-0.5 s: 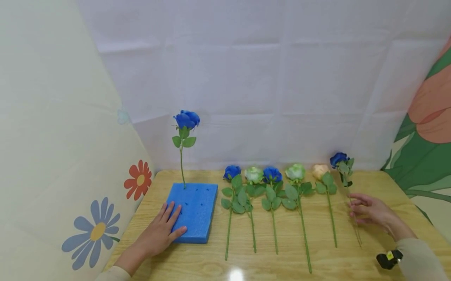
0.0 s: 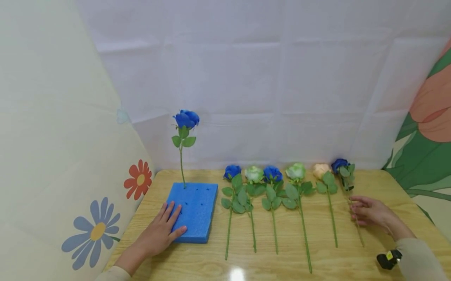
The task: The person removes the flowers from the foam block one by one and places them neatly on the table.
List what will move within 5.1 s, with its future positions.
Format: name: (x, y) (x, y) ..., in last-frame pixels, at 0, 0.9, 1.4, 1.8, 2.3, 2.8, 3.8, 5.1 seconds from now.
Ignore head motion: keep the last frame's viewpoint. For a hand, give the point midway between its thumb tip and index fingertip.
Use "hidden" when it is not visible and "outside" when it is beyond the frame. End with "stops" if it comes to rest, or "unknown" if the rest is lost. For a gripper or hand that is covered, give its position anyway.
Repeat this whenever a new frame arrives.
right hand: (337, 202) (336, 204) (337, 202) (338, 197) (315, 187) (288, 178) (241, 176) (191, 166)

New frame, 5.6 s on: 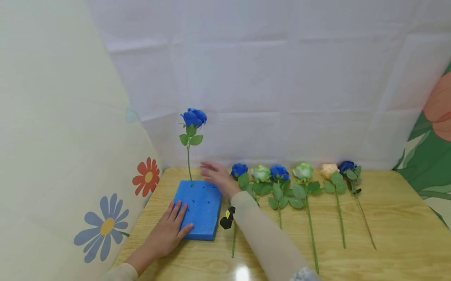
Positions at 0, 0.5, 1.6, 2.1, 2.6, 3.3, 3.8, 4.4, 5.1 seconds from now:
bright blue rose: (189, 148) (189, 148) (192, 142) (200, 137) (213, 143) (226, 149) (253, 153) (286, 157) (317, 163)
right hand: (187, 166) (176, 165) (173, 160) (184, 159) (195, 165) (213, 173) (238, 174) (268, 177) (300, 184)

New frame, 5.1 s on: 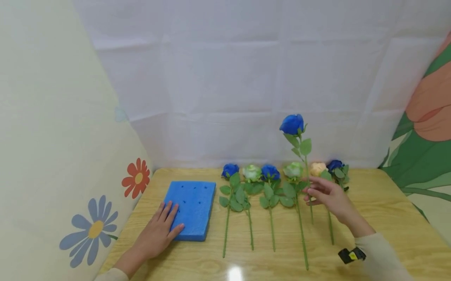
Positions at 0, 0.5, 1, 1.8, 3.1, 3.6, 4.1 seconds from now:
bright blue rose: (306, 162) (328, 173) (348, 174) (367, 179) (365, 196) stops
right hand: (289, 183) (310, 188) (331, 191) (347, 192) (352, 201) (354, 203) (355, 204)

